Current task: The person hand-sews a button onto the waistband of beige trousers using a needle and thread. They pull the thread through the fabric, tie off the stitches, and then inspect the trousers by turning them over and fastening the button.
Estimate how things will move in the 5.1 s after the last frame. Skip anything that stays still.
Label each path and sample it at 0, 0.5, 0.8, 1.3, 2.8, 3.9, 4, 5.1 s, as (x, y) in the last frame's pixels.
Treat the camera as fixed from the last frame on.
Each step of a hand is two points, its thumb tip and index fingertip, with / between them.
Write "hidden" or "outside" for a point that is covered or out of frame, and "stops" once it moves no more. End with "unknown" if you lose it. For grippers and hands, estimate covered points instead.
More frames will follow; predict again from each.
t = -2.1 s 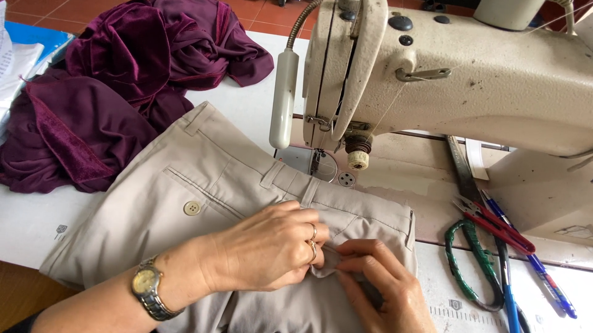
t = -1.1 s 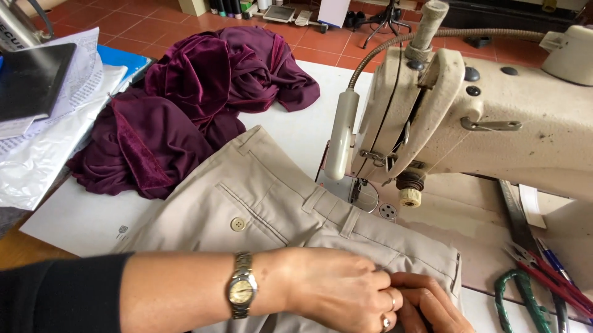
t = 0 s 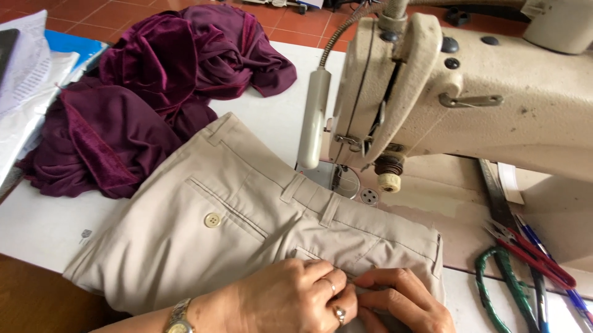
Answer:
beige trousers: (269, 252) (277, 258) (278, 260) (278, 261) (277, 259) (274, 261) (275, 260) (268, 258)
left hand: (338, 299)/(341, 295) (326, 304)/(336, 293) (342, 303)/(344, 295) (354, 303)/(330, 304) (340, 296)/(351, 290) (264, 278)/(273, 240) (233, 255)/(236, 217) outside/(322, 323)
right hand: (358, 302)/(353, 304) (357, 310)/(355, 311) (381, 318)/(372, 309) (380, 303)/(369, 302) (350, 304)/(354, 315) outside/(377, 292) outside/(382, 303) outside

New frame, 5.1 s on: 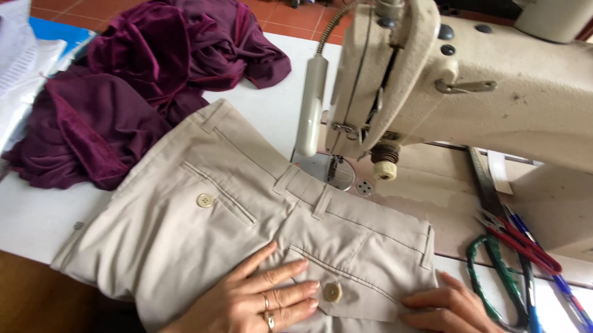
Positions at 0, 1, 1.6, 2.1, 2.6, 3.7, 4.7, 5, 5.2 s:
beige trousers: (264, 245) (252, 252) (252, 253) (252, 253) (250, 256) (236, 257) stops
left hand: (295, 321)/(318, 306) (187, 237)/(183, 243) (183, 227)/(204, 209) (182, 209)/(210, 202) (207, 191)/(216, 196) (181, 225)/(184, 201) (176, 237)/(185, 231) (184, 229)/(185, 213) (189, 235)/(188, 214)
right hand: (414, 326)/(402, 321) (317, 284)/(314, 278) (316, 288)/(312, 278) (315, 285)/(311, 277) (264, 300)/(267, 251) (228, 306)/(221, 242) stops

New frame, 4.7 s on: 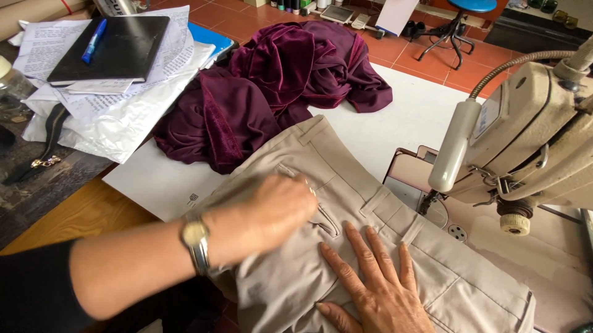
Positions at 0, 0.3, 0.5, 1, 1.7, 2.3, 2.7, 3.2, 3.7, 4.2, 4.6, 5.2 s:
left hand: (279, 227)/(289, 225) (285, 223)/(290, 208) (287, 228)/(290, 210) (286, 232)/(288, 208) (304, 217)/(308, 198) (300, 210)/(302, 208) (311, 221)/(302, 221) (305, 229)/(335, 216) (338, 236)/(319, 221) (278, 187)/(286, 179) (291, 210)/(299, 189) (303, 170)/(303, 179)

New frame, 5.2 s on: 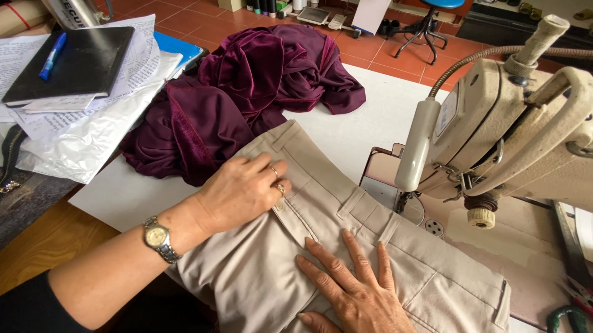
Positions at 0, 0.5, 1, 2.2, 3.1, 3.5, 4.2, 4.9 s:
beige trousers: (310, 264) (311, 263) (312, 261) (334, 258) outside outside outside outside
left hand: (275, 179)/(275, 188) (268, 180)/(264, 193) (255, 182)/(273, 177) (293, 134)/(283, 112) (102, 215)/(112, 216) outside unknown
right hand: (298, 317)/(299, 257) (298, 317)/(299, 256) (298, 317)/(300, 256) (505, 287)/(502, 262) outside outside unknown

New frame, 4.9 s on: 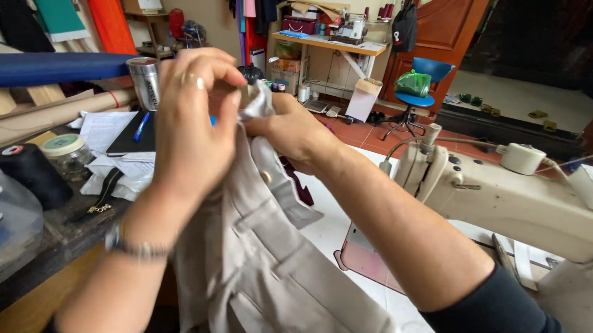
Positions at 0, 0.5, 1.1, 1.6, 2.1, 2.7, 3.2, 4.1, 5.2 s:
beige trousers: (264, 264) (239, 230) (313, 263) (333, 288) (340, 286) (335, 272) (340, 283) (337, 289) (338, 294)
left hand: (243, 108)/(250, 99) (281, 308)/(278, 298) (183, 87)/(198, 86) (296, 194)/(311, 181) (363, 252)/(370, 232) (379, 298)/(391, 248) (351, 240)/(360, 238) (359, 253)/(371, 248) (375, 252)/(376, 252)
right hand: (243, 120)/(248, 119) (288, 99)/(291, 97) (518, 288)/(534, 316) (419, 284)/(418, 260) (402, 288)/(406, 274) (431, 299)/(438, 306) (380, 256)/(384, 259) (371, 271)/(380, 268) (372, 264)/(376, 264)

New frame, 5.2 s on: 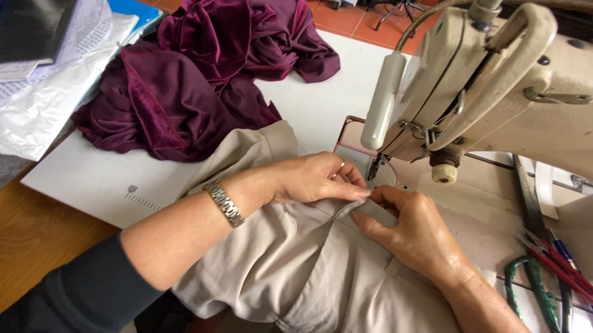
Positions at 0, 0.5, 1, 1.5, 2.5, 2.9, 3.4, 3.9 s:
beige trousers: (310, 259) (316, 253) (313, 254) (315, 255) (304, 238) (296, 238) (301, 240) (303, 239)
left hand: (363, 201)/(364, 198) (359, 208)/(365, 199) (352, 205)/(351, 203) (361, 205)/(366, 191) (308, 126)/(294, 117) (282, 272)/(284, 253) (297, 267)/(302, 263) (288, 279)/(292, 277)
right hand: (357, 216)/(363, 212) (358, 217)/(367, 211) (365, 217)/(363, 218) (367, 210)/(371, 221) (350, 235)/(365, 180) (310, 212)/(307, 171) (290, 312)/(321, 311) (289, 310)/(326, 305)

